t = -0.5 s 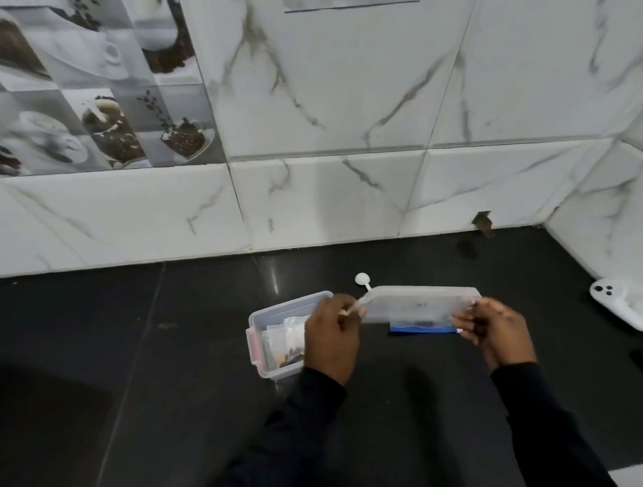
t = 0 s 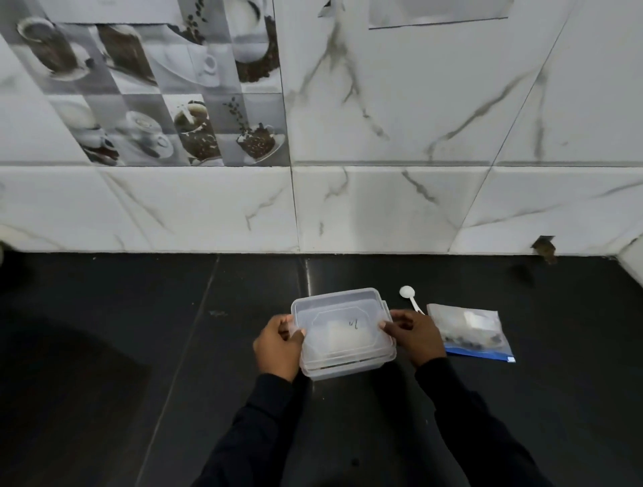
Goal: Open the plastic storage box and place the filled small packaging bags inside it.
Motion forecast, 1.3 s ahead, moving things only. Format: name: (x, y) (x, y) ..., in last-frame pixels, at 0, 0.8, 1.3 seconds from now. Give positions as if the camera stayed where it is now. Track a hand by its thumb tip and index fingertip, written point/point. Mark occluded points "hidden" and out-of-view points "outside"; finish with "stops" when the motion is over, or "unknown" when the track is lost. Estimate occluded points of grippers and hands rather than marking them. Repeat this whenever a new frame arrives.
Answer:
translucent plastic lid: (342, 326) (344, 332) (342, 294)
clear plastic storage box: (345, 346) (344, 342) (341, 304)
left hand: (301, 333)/(297, 322) (304, 336)/(300, 332) (306, 294)/(304, 289)
right hand: (380, 328)/(385, 321) (384, 336)/(392, 332) (375, 303)/(385, 304)

